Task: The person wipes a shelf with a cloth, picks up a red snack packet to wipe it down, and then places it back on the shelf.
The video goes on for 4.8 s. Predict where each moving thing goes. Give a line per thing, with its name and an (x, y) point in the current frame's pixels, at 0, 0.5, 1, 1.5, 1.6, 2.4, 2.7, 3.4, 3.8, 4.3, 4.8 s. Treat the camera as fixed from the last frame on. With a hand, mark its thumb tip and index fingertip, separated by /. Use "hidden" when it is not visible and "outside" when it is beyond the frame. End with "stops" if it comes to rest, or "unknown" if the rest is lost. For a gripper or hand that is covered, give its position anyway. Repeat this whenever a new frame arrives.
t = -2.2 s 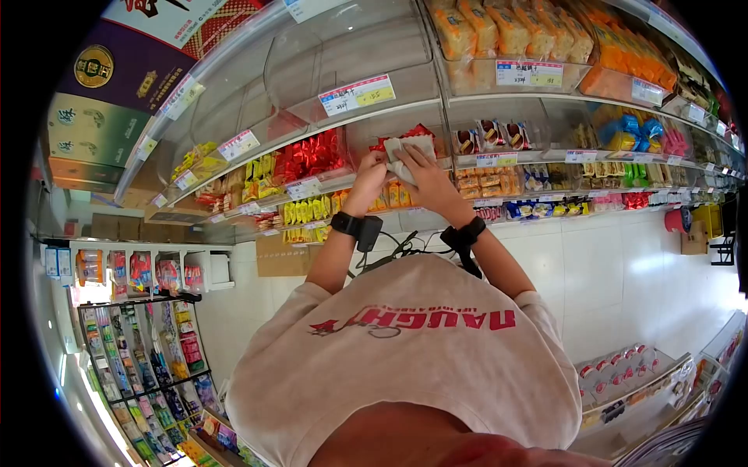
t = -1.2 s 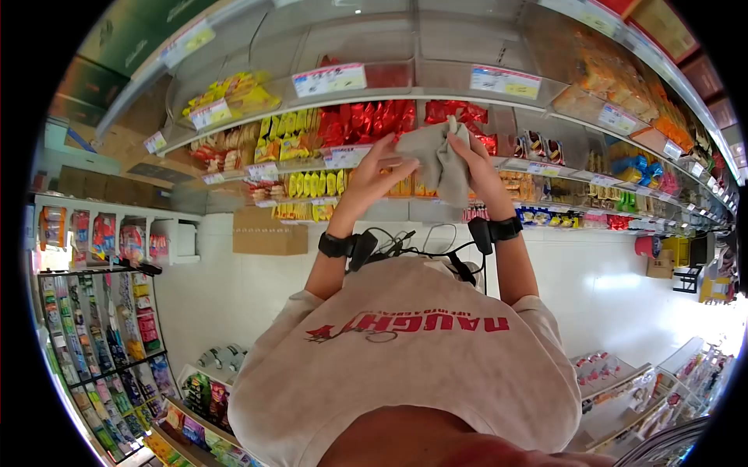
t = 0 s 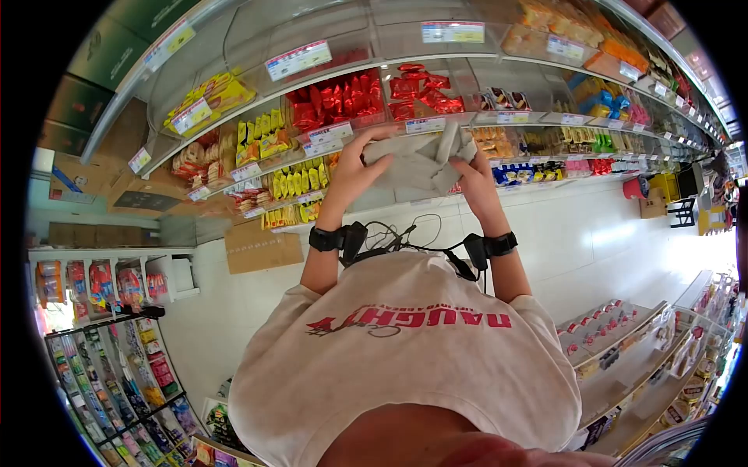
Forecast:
grey cleaning cloth: (418, 161) (472, 170) (480, 179) (452, 177) (428, 176) (325, 140) (315, 96) (311, 128) (332, 113) (281, 148) (285, 155)
red foil snack packet: hidden hidden hidden hidden hidden hidden hidden (312, 101) (292, 116) (261, 149) (254, 176)
left hand: (396, 152)/(397, 136) (450, 143)/(444, 136) (441, 155)/(429, 143) (435, 171)/(442, 167) (416, 171)/(425, 166) (286, 136)/(288, 128) (297, 114)/(295, 106) (301, 99)/(303, 101) (289, 113)/(290, 121) (258, 153)/(257, 153) (258, 179)/(255, 170)
right hand: (456, 154)/(454, 135) (497, 178)/(499, 155) (515, 170)/(506, 167) (440, 214)/(432, 198) (432, 192)/(427, 174) (324, 136)/(328, 136) (312, 103)/(315, 88) (314, 135)/(306, 120) (336, 106)/(335, 105) (276, 155)/(277, 144) (282, 166)/(283, 152)

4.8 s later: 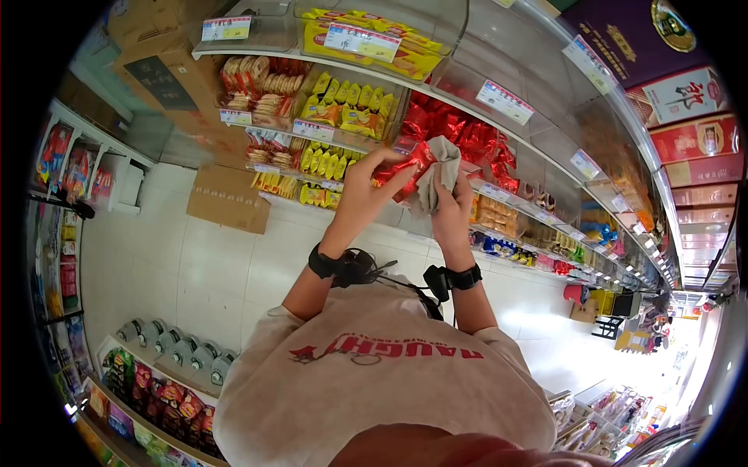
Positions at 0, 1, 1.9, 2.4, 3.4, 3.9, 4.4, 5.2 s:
grey cleaning cloth: (439, 170) (564, 251) (568, 282) (557, 273) (516, 204) (529, 227) (537, 259) (550, 265)
red foil snack packet: (406, 170) (562, 240) (561, 284) (548, 281) (492, 207) (513, 212) (552, 243) (538, 264)
left hand: (414, 178)/(408, 164) (559, 252)/(564, 234) (572, 278)/(566, 279) (559, 273)/(560, 267) (492, 201)/(494, 193) (510, 216)/(510, 205) (547, 250)/(548, 240) (540, 274)/(539, 258)
right hand: (432, 179)/(434, 164) (559, 256)/(564, 237) (567, 281)/(571, 271) (564, 268)/(559, 262) (509, 206)/(514, 195) (531, 222)/(527, 214) (551, 251)/(545, 239) (550, 267)/(548, 257)

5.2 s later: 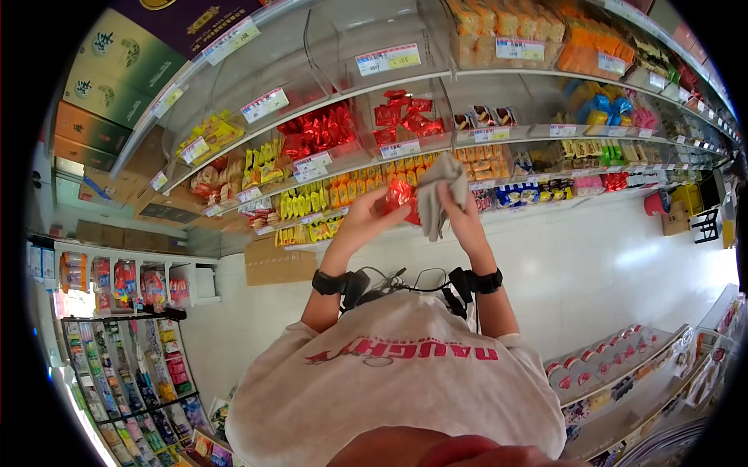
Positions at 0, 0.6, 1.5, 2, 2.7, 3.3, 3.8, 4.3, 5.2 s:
grey cleaning cloth: (442, 190) (351, 179) (357, 170) (410, 144) (446, 113) (410, 123) (377, 132) (296, 149) (306, 154)
red foil snack packet: (402, 200) (326, 194) (337, 178) (389, 148) (409, 120) (399, 116) hidden hidden hidden
left hand: (407, 210)/(406, 191) (328, 200)/(320, 182) (338, 180)/(338, 171) (389, 149)/(389, 144) (400, 119)/(403, 120) (397, 114)/(396, 114) (308, 141)/(315, 141) (284, 144)/(289, 138) (277, 156)/(284, 156)
right hand: (438, 192)/(435, 182) (340, 177)/(342, 174) (342, 167)/(349, 168) (399, 139)/(403, 134) (438, 118)/(442, 108) (413, 147)/(405, 132) (368, 133)/(367, 128) (287, 153)/(290, 137) (300, 153)/(306, 147)

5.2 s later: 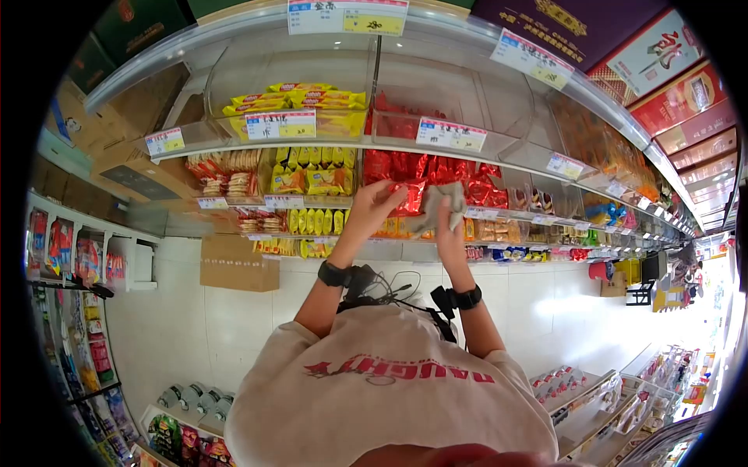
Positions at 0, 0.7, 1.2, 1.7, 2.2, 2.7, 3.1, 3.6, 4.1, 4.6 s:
grey cleaning cloth: (441, 205) (496, 253) (546, 255) (515, 271) (506, 264) (506, 267) (499, 271) (505, 260) (505, 271) (494, 279)
red foil snack packet: (408, 196) (466, 237) (490, 271) (491, 288) (477, 268) (479, 265) (477, 272) (485, 269) (480, 285) (477, 268)
left hand: (404, 191)/(404, 191) (453, 217)/(462, 212) (488, 259)/(482, 255) (498, 272)/(491, 267) (474, 271)/(464, 252) (473, 262)/(462, 239) (478, 263)/(475, 248) (482, 267)/(478, 254) (478, 270)/(476, 263) (474, 262)/(470, 258)
right hand: (439, 203)/(437, 195) (483, 255)/(486, 233) (538, 250)/(530, 237) (508, 273)/(500, 267) (499, 265)/(495, 252) (494, 269)/(495, 260) (497, 281)/(495, 254) (523, 262)/(502, 241) (495, 275)/(498, 259) (489, 281)/(493, 260)

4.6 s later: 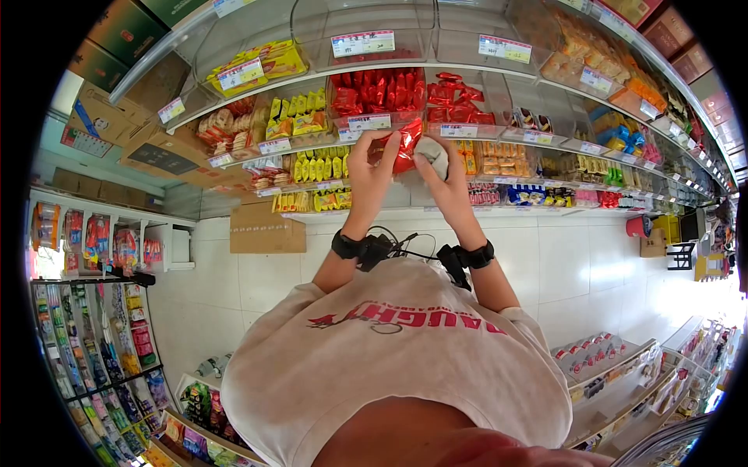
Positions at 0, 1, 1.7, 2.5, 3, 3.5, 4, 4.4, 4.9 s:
grey cleaning cloth: (429, 158) (437, 163) (381, 186) (403, 173) (502, 188) (524, 207) (512, 186) (498, 166) (444, 140)
red foil snack packet: (404, 146) (397, 156) (351, 177) (372, 168) (476, 178) (508, 204) (493, 187) (470, 171) (416, 149)
left hand: (397, 138)/(396, 137) (393, 161)/(389, 145) (348, 181)/(346, 167) (378, 179)/(370, 164) (468, 186)/(465, 176) (507, 203)/(499, 187) (501, 194)/(496, 179) (473, 173)/(461, 155) (425, 151)/(418, 128)
right hand: (419, 157)/(425, 139) (415, 163)/(423, 160) (370, 179)/(377, 176) (403, 158)/(398, 152) (497, 187)/(499, 177) (520, 201)/(520, 194) (512, 186)/(504, 172) (489, 157)/(488, 152) (434, 138)/(430, 138)

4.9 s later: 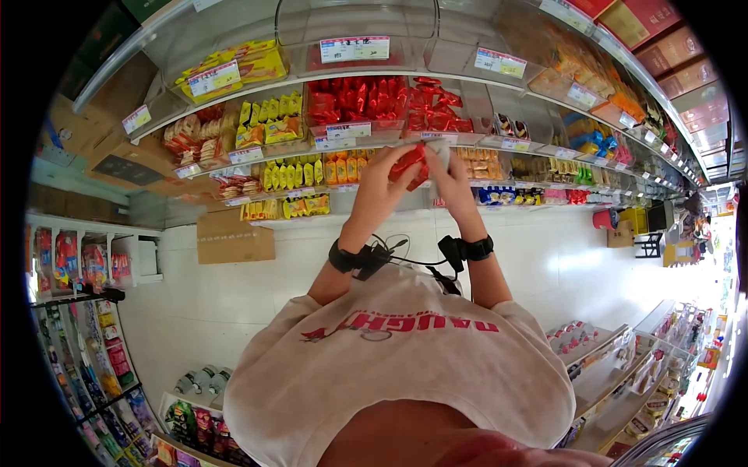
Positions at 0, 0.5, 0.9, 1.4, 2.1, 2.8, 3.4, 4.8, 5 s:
grey cleaning cloth: (436, 156) (455, 148) (495, 127) (484, 121) (479, 116) (447, 127) (391, 104) (394, 125) (424, 129)
red foil snack packet: (409, 167) (429, 160) (460, 144) (452, 118) (461, 117) (455, 112) hidden hidden hidden
red foil snack packet: hidden hidden hidden hidden hidden hidden hidden (371, 107) (397, 110)
left hand: (419, 169)/(411, 146) (433, 166)/(431, 160) (465, 145)/(463, 142) (447, 112)/(450, 112) (460, 110)/(451, 109) (439, 108)/(432, 116) (353, 98)/(353, 98) (361, 92)/(359, 103) (397, 100)/(397, 103)
right hand: (427, 154)/(421, 154) (444, 148)/(445, 144) (488, 128)/(493, 117) (483, 123)/(478, 116) (471, 110)/(466, 114) (444, 131)/(445, 125) (387, 105)/(380, 99) (375, 114)/(381, 116) (409, 117)/(409, 122)

